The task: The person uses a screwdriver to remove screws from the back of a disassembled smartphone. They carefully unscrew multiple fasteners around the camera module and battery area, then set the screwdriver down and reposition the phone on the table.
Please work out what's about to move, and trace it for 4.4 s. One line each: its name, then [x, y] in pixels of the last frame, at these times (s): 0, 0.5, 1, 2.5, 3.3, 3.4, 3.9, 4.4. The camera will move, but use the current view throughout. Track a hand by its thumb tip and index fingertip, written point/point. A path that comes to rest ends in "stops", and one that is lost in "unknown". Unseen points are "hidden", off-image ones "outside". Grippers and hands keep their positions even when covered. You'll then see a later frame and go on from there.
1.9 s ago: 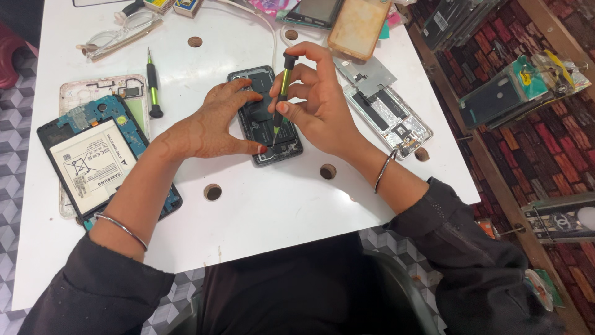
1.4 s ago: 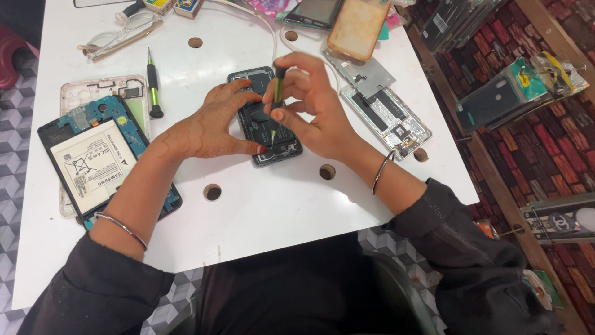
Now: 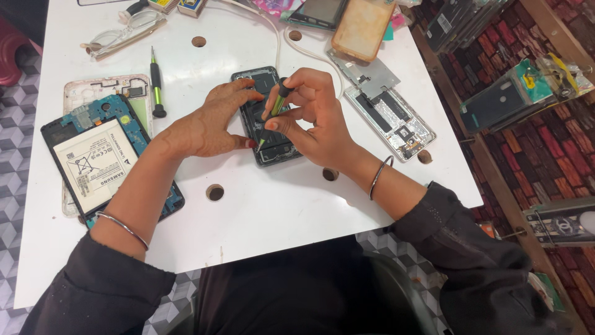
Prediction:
green and black precision screwdriver: [274, 112] [257, 131] [262, 125] [265, 126] [263, 124] [261, 124] [268, 121] [267, 121]
right hand: [269, 125]/[288, 86] [264, 138]/[260, 110] [265, 138]/[273, 108] [266, 146]/[280, 111] [261, 148]/[273, 106] [261, 139]/[269, 102] [255, 140]/[275, 91] [261, 144]/[281, 96]

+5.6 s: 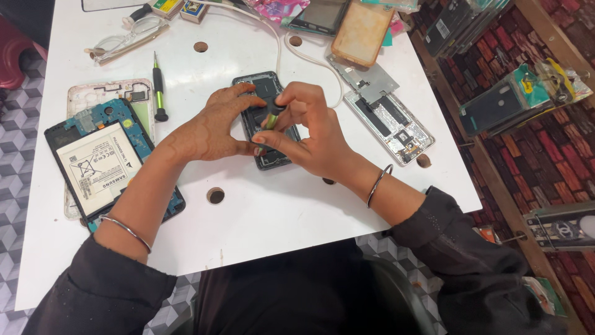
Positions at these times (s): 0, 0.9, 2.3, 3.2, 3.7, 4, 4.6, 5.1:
green and black precision screwdriver: [270, 123] [260, 122] [261, 129] [260, 133] [285, 105] [283, 106] [281, 107] [278, 111]
right hand: [260, 138]/[281, 97] [265, 140]/[269, 97] [256, 152]/[270, 107] [257, 155]/[269, 114] [280, 112]/[299, 70] [275, 113]/[291, 68] [274, 115]/[289, 69] [269, 122]/[283, 75]

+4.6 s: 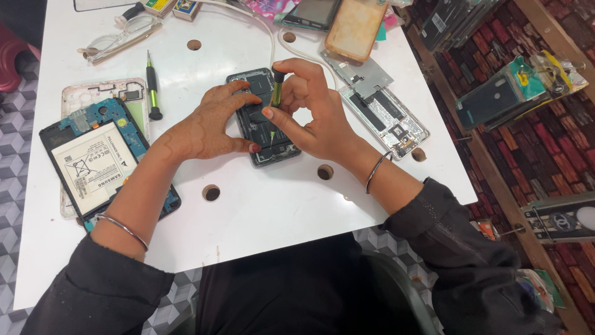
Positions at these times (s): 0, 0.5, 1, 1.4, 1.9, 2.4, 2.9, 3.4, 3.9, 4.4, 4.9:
green and black precision screwdriver: [275, 102] [272, 106] [277, 111] [278, 108] [275, 108] [275, 107] [276, 106] [272, 114] [273, 113] stops
left hand: [257, 155]/[257, 102] [257, 155]/[258, 101] [259, 156]/[248, 94] [262, 150]/[240, 87] [249, 102]/[248, 100] [247, 124]/[254, 94] [252, 124]/[253, 109] [250, 112]/[257, 98] [266, 143]/[262, 87] [268, 148]/[264, 87] [269, 149]/[263, 89]
right hand: [268, 111]/[282, 64] [264, 118]/[276, 69] [270, 125]/[284, 82] [272, 120]/[284, 80] [268, 120]/[281, 77] [269, 120]/[282, 76] [282, 117]/[280, 71] [264, 129]/[270, 87] [267, 130]/[275, 88] [275, 124]/[279, 87] [272, 129]/[279, 86]

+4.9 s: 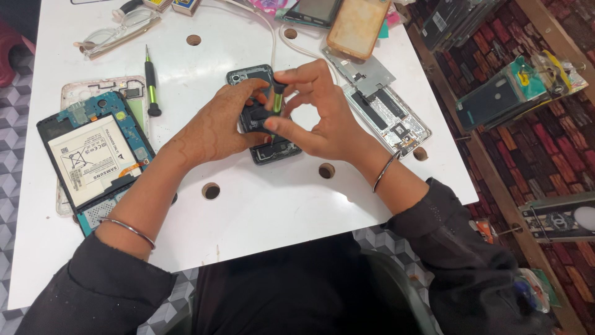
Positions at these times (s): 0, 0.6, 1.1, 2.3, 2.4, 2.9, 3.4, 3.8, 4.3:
green and black precision screwdriver: [277, 106] [287, 111] [284, 111] [275, 113] [275, 113] [277, 115] [274, 151] [281, 188] [291, 109]
left hand: [269, 145]/[264, 85] [270, 146]/[266, 86] [271, 146]/[266, 85] [271, 159]/[272, 93] [272, 160]/[271, 94] [272, 159]/[271, 96] [265, 159]/[268, 92] [270, 159]/[250, 75] [276, 161]/[247, 72]
right hand: [274, 126]/[282, 82] [280, 113]/[296, 79] [275, 116]/[295, 81] [279, 124]/[277, 85] [280, 123]/[278, 84] [283, 126]/[280, 87] [283, 169]/[283, 160] [290, 216]/[276, 208] [296, 87]/[288, 78]

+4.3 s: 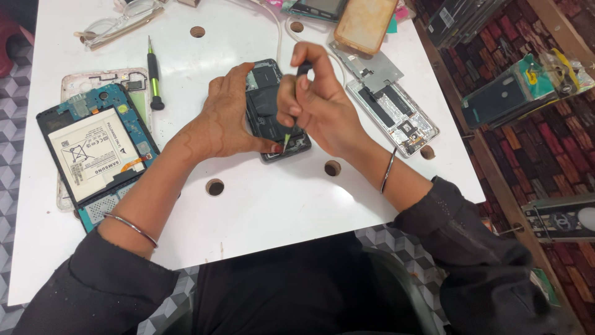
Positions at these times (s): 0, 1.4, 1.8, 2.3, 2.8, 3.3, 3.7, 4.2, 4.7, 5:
green and black precision screwdriver: [296, 104] [319, 50] [320, 52] [320, 52] [319, 53] [325, 61] [315, 68] [249, 56] [249, 56] [254, 52]
black smartphone with its back removed: [271, 111] [251, 100] [252, 104] [250, 103] [251, 102] [245, 102] [240, 98] [256, 107] [253, 116] [253, 117]
left hand: [279, 157]/[250, 66] [257, 103]/[235, 81] [274, 138]/[236, 80] [276, 130]/[287, 99] [278, 129]/[288, 105] [271, 128]/[283, 103] [264, 123]/[275, 96] [276, 135]/[291, 108] [268, 148]/[287, 123] [267, 149]/[287, 124]
right hand: [302, 81]/[293, 72] [308, 72]/[334, 3] [305, 68]/[342, 4] [303, 70]/[339, 4] [303, 70]/[338, 7] [300, 79]/[343, 25] [294, 81]/[335, 45] [306, 65]/[326, 62] [275, 91]/[263, 77] [276, 94]/[278, 77]

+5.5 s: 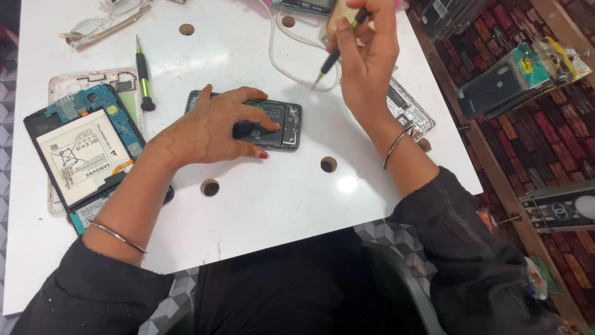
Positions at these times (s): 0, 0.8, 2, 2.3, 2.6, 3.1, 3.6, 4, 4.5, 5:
green and black precision screwdriver: [337, 51] [316, 54] [272, 99] [272, 99] [266, 109] [265, 112] [266, 112] [257, 113] [260, 107] [258, 104]
black smartphone with its back removed: [244, 121] [233, 110] [226, 113] [227, 113] [227, 113] [226, 111] [224, 113] [222, 113] [228, 113] [232, 106]
left hand: [263, 161]/[273, 132] [266, 161]/[265, 126] [246, 167]/[259, 136] [252, 167]/[261, 135] [248, 167]/[248, 137] [253, 171]/[245, 138] [247, 149]/[255, 135] [256, 148]/[254, 138] [230, 126]/[214, 69] [228, 117]/[205, 71]
right hand: [342, 24]/[352, 12] [311, 38]/[327, 19] [268, 127]/[282, 76] [268, 128]/[282, 75] [262, 140]/[271, 85] [268, 126]/[274, 92] [261, 129]/[271, 90] [258, 133]/[259, 96] [263, 120]/[261, 80] [261, 123]/[267, 67]

